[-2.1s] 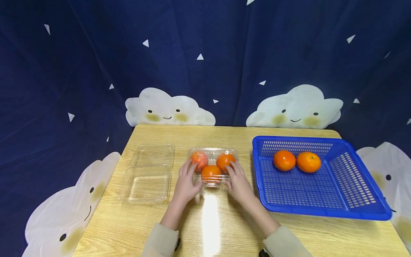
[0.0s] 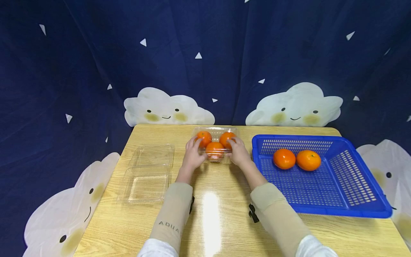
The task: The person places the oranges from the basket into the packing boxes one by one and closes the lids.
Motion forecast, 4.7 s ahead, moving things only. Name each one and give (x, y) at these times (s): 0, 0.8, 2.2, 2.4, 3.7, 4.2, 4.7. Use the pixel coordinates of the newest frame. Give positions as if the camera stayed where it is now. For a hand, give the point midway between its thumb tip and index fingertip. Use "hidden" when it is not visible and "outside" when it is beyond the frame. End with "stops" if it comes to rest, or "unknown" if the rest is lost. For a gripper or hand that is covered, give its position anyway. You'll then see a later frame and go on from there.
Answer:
closed clear plastic box with three oranges: (215, 144) (216, 138) (217, 134) stops
left hand: (206, 146) (208, 139) (209, 134) (209, 134) (206, 139) (197, 143) (178, 152)
right hand: (228, 148) (229, 141) (229, 136) (230, 136) (230, 138) (225, 143) (216, 150)

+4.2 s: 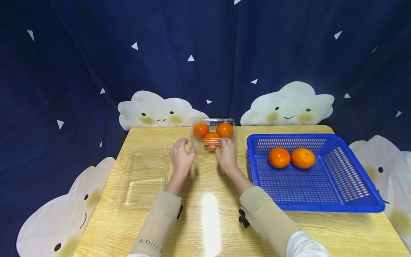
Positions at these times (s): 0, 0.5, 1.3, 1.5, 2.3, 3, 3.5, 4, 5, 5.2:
open clear plastic clamshell box: (145, 178) (145, 178) (145, 178) (145, 178) (146, 178) (147, 179) (152, 178) (160, 182) (165, 180) (167, 178)
left hand: (192, 145) (174, 154) (135, 169) (129, 173) (120, 187) (124, 190) (129, 192) (137, 195) (144, 196) (148, 195)
right hand: (220, 144) (211, 151) (185, 167) (179, 171) (166, 184) (166, 188) (170, 187) (179, 178) (184, 174) (187, 173)

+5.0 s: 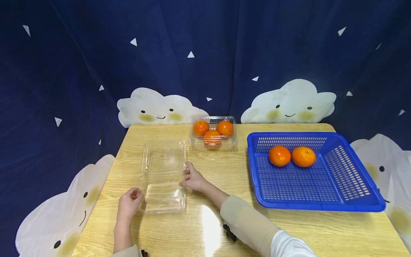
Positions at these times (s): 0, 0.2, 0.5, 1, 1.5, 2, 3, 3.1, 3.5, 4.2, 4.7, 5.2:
open clear plastic clamshell box: (164, 178) (167, 177) (172, 174) (181, 170) (189, 167) (196, 165) (208, 163) (209, 163) (212, 162) stops
left hand: (143, 194) (147, 193) (152, 191) (161, 187) (170, 184) (178, 181) (186, 180) (187, 179) (191, 178) stops
right hand: (184, 172) (186, 171) (191, 169) (200, 165) (208, 163) (216, 161) (229, 160) (230, 160) (233, 160) (229, 155) (246, 151) (270, 148)

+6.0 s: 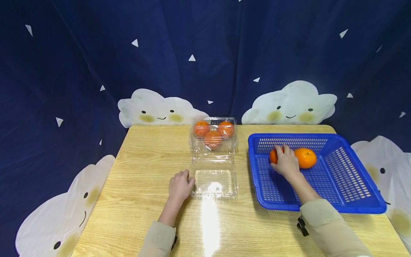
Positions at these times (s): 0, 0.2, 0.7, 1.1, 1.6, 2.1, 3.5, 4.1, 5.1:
reddish orange: (279, 156) (280, 156) (280, 156) (280, 157) (279, 155) (277, 151) (226, 160) (212, 168) (204, 174)
right hand: (275, 155) (275, 156) (277, 156) (277, 156) (277, 154) (274, 150) (224, 161) (210, 170) (202, 175)

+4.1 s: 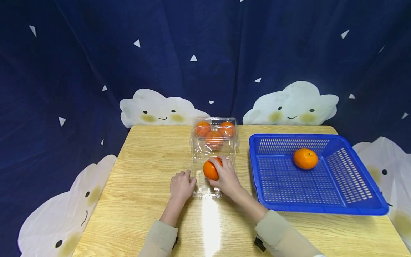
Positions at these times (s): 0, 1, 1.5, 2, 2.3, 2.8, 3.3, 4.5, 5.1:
reddish orange: (213, 168) (205, 174) stops
right hand: (211, 170) (202, 175) (201, 175) (202, 176) (203, 175) (213, 170) (231, 163) (289, 154) (301, 156)

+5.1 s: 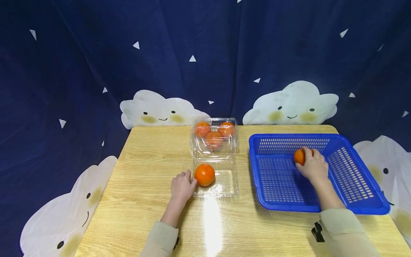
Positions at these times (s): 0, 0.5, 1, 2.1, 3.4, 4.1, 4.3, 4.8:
lighter orange: (304, 157) (304, 157) (304, 157) (301, 159) (282, 149) (265, 149) (259, 151) (245, 156)
right hand: (301, 156) (302, 155) (301, 157) (299, 158) (282, 148) (265, 149) (258, 151) (244, 157)

